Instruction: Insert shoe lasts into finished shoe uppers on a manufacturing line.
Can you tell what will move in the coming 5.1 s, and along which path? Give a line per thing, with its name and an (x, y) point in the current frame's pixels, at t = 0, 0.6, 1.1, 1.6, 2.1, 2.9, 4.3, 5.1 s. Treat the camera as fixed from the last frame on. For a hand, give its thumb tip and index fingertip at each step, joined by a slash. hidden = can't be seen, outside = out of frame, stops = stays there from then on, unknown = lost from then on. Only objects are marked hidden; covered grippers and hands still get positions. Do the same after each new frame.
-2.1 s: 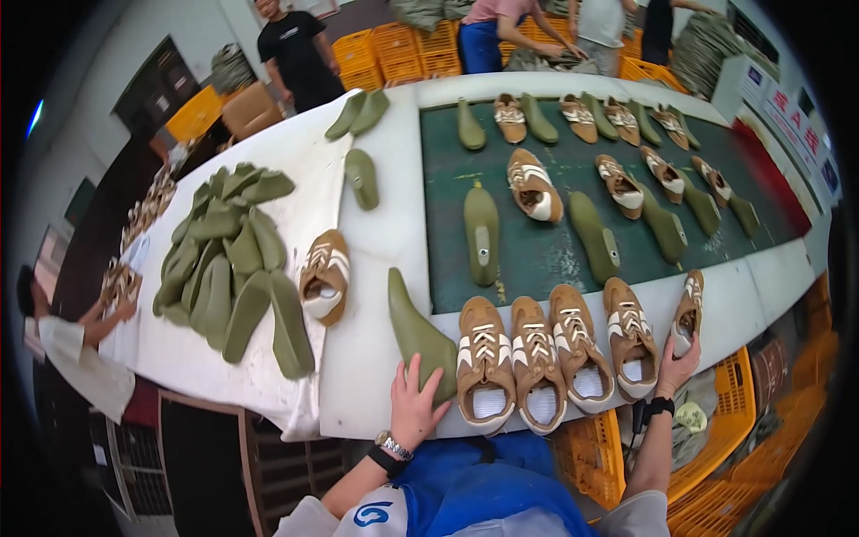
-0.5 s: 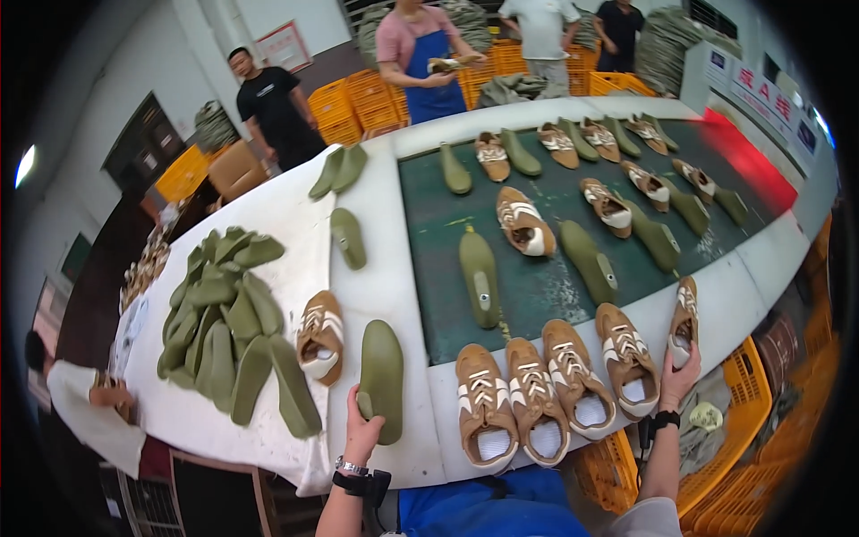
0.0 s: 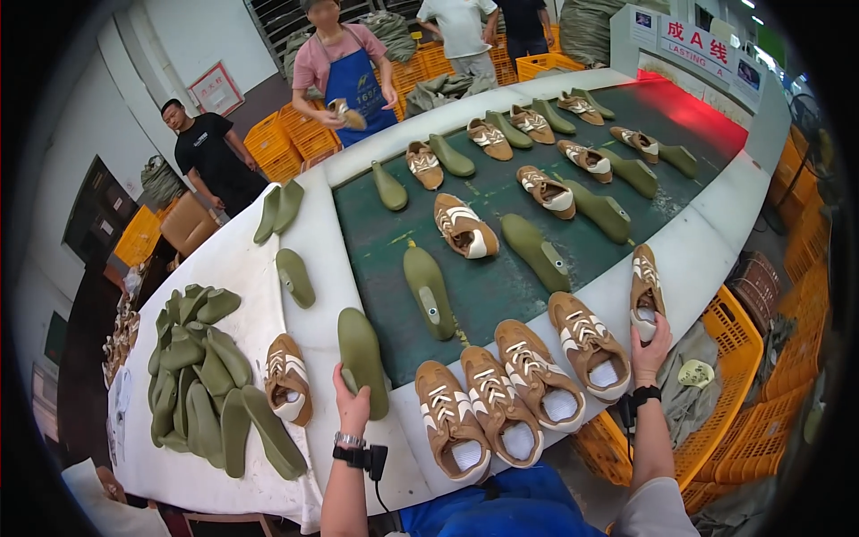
green shoe last: (361, 360) (355, 437) (352, 432) (351, 431) (340, 442) (321, 435) stops
brown and white shoe upper: (646, 291) (468, 269) (383, 265) (398, 261) stops
brown and white shoe upper: hidden (290, 234) (290, 234) (261, 337) (222, 427) (306, 463) (245, 501) (243, 500)
left hand: (365, 381)/(345, 359) (378, 478)/(354, 453) (381, 484)/(360, 460) (377, 479)/(358, 455) (366, 469)/(328, 442) (391, 451)/(371, 425) (354, 468)/(337, 459) (344, 465)/(320, 450)
right hand: (639, 331)/(659, 315) (496, 312)/(498, 288) (405, 292)/(399, 280) (319, 357)/(308, 356) (355, 428)/(342, 409) (415, 450)/(396, 416) (387, 469)/(368, 459) (396, 479)/(389, 482)

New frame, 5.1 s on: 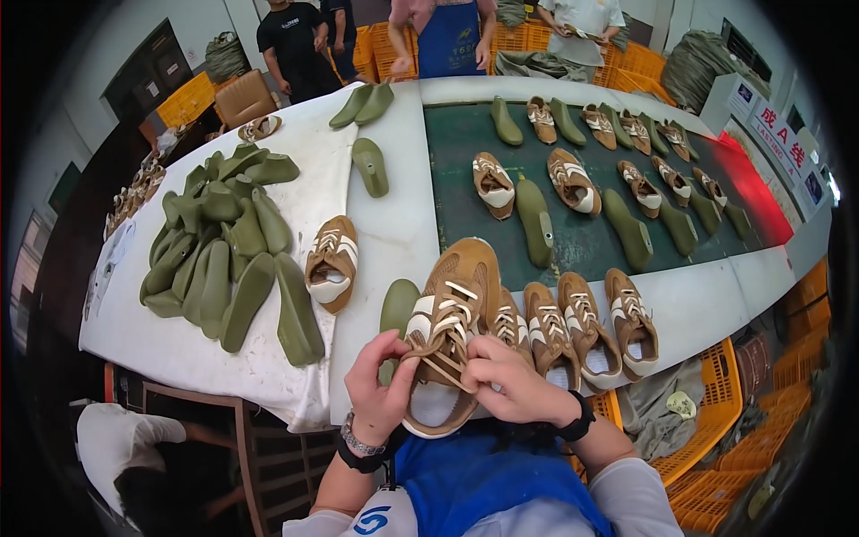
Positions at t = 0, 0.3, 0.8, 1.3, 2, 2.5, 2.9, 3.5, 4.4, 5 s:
green shoe last: (397, 311) (397, 311) (397, 311) (422, 309) (456, 231) stops
brown and white shoe upper: (446, 333) (444, 342) (440, 316) (544, 312) (574, 338) (448, 304) (409, 316) (409, 325) (459, 320) (461, 251)
green shoe last: (298, 311) (298, 311) (298, 311) (298, 311) (298, 311) (298, 311) (298, 311) (298, 311) (323, 352) (389, 343)
left hand: (415, 358)/(397, 332) (427, 361)/(419, 337) (419, 351)/(404, 320) (416, 358)/(409, 316) (460, 258)/(445, 228) (455, 366)/(459, 332) (433, 375)/(423, 339) (422, 365)/(414, 336) (336, 400)/(306, 376) (397, 398)/(368, 363)
right hand: (474, 384)/(470, 384) (467, 362)/(461, 341) (460, 405)/(465, 383) (547, 372)/(562, 355) (566, 402)/(584, 385) (476, 407)/(488, 386) (435, 428)/(435, 403) (436, 427)/(428, 398) (464, 412)/(463, 391) (476, 280)/(481, 255)

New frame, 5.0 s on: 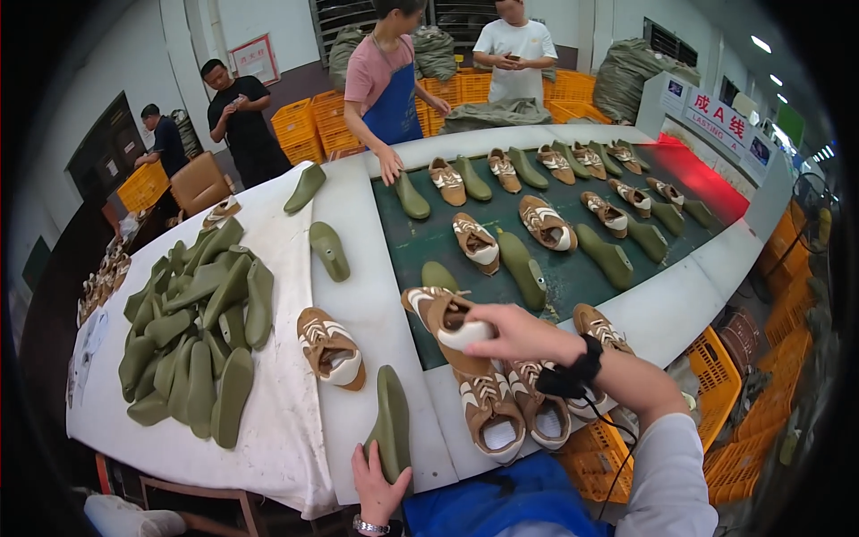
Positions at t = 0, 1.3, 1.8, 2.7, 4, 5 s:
brown and white shoe upper: (450, 326) (404, 265) (401, 251) (410, 253) stops
green shoe last: (391, 423) (387, 421) (385, 421) (431, 406) (409, 466) (409, 466)
brown and white shoe upper: hidden hidden hidden hidden (500, 280) (417, 361)
left hand: (410, 473)/(374, 445) (405, 475)/(372, 447) (404, 473)/(370, 446) (426, 442)/(411, 412) (382, 458)/(362, 436) (384, 404)/(380, 371)
right hand: (469, 350)/(468, 325) (416, 282)/(413, 275) (428, 286)/(413, 267) (473, 461)/(457, 441) (505, 321)/(512, 293) (482, 304)/(461, 303)

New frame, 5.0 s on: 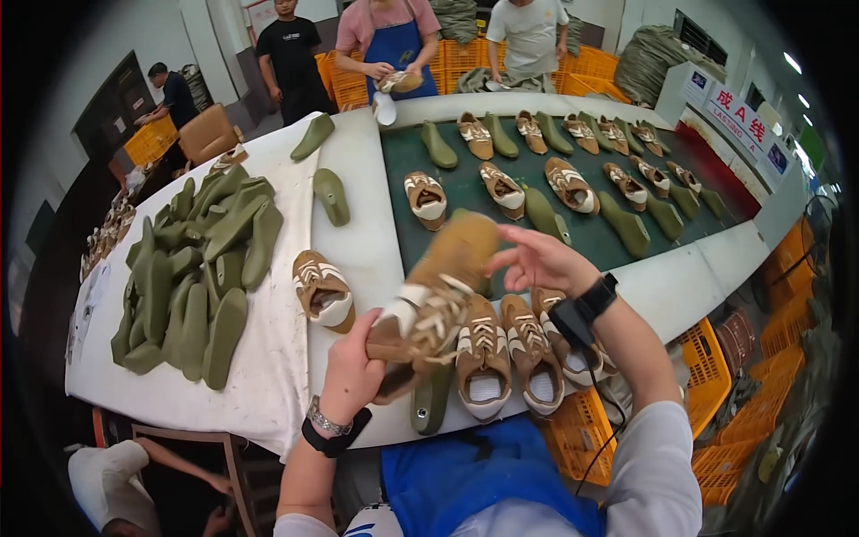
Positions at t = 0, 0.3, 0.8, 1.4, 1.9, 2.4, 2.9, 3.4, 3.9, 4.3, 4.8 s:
brown and white shoe upper: (429, 306) (410, 311) (414, 322) (411, 318) (408, 321) (507, 345) (498, 329) stops
brown and white shoe upper: (323, 290) (323, 290) (323, 290) (323, 290) (323, 290) (314, 290) (454, 278) (450, 318) (444, 317) (444, 330) (461, 330)
left hand: (390, 351)/(390, 314) (394, 359)/(365, 322) (387, 354)/(383, 338) (391, 353)/(398, 335) (391, 374)/(402, 371) (333, 326)/(323, 302) (433, 385)/(441, 366) (423, 338)/(415, 316) (391, 341)/(385, 325) (423, 366)/(436, 346) (437, 367)/(451, 367)
right hand: (506, 248)/(482, 247) (428, 364)/(427, 313) (448, 356)/(415, 326) (448, 354)/(428, 345) (469, 326)/(465, 306) (530, 353)/(526, 327) (466, 346)/(466, 299) (462, 345)/(453, 322) (451, 368)/(431, 365) (458, 361)/(453, 345) (490, 349)/(497, 323)

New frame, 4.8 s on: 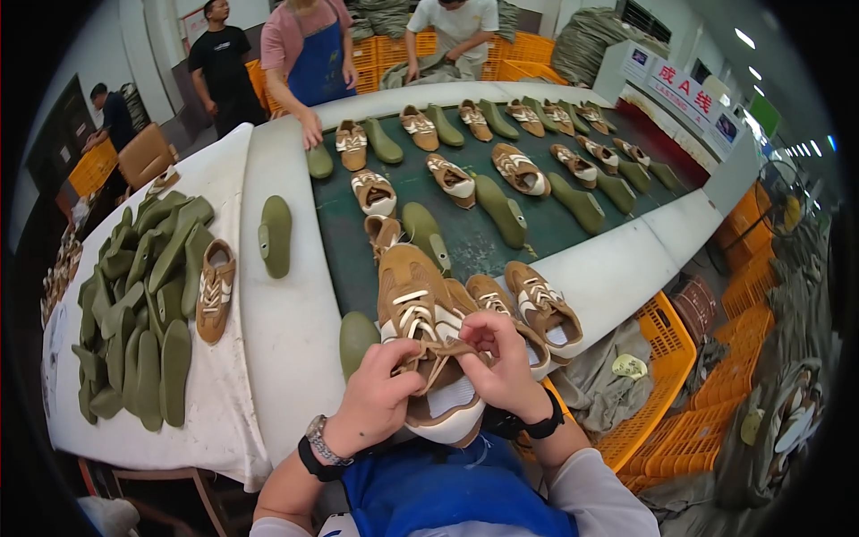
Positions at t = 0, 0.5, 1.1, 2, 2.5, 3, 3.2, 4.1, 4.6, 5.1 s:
brown and white shoe upper: (425, 338) (598, 281) (577, 288) stops
brown and white shoe upper: (383, 235) (396, 254) (379, 240) (355, 286) (368, 290) (534, 317) (524, 318) (516, 316) stops
green shoe last: (275, 236) (275, 236) (275, 236) (275, 236) (275, 236) (275, 236) (275, 236) (269, 236) (344, 247) (363, 237)
left hand: (406, 382)/(421, 380) (371, 259)/(391, 235) (354, 226)/(364, 229) (334, 326)/(317, 303) (329, 313)/(300, 281) (308, 364)/(298, 340) (284, 383)/(271, 360) (278, 255)/(263, 230) (354, 256)/(338, 245) (353, 378)/(358, 350)
right hand: (460, 354)/(464, 326) (614, 282)/(611, 274) (481, 314)/(493, 243) (391, 332)/(387, 271) (398, 335)/(378, 329) (553, 325)/(542, 314) (559, 319)/(549, 302) (644, 341)/(641, 339) (609, 411)/(607, 408) (572, 412)/(569, 406)

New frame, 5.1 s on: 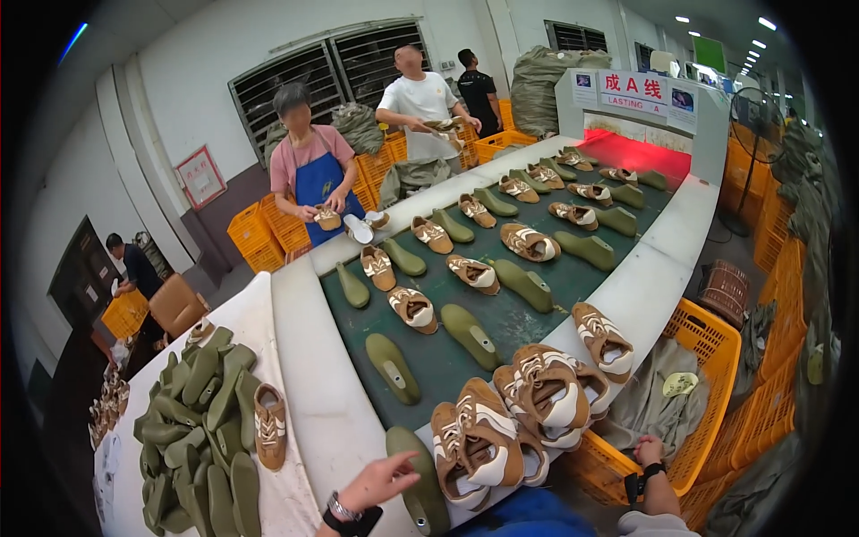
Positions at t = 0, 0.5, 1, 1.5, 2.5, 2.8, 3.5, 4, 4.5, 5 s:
brown and white shoe upper: hidden (356, 363) (326, 369) (334, 414) (489, 428) (488, 425) (541, 331) (599, 336) (593, 355) (580, 376)
brown and white shoe upper: hidden (383, 304) (358, 360) (370, 381) (553, 399) (552, 400) (625, 306) (637, 325) (618, 331) (612, 357)
left hand: (417, 478)/(416, 454) (291, 441)/(260, 420) (342, 407)/(322, 379) (345, 437)/(334, 431) (528, 447)/(515, 435) (527, 456)/(516, 434) (552, 455)/(561, 425) (621, 395)/(622, 367) (617, 412)/(631, 377) outside/(388, 513)
right hand: (643, 444)/(639, 440) (657, 311)/(651, 308) (360, 369)/(356, 359) (373, 386)/(386, 375) (545, 440)/(551, 416) (544, 443)/(551, 416) (653, 333)/(662, 319) (643, 338)/(652, 325) (628, 376)/(618, 356) (535, 523)/(519, 514)

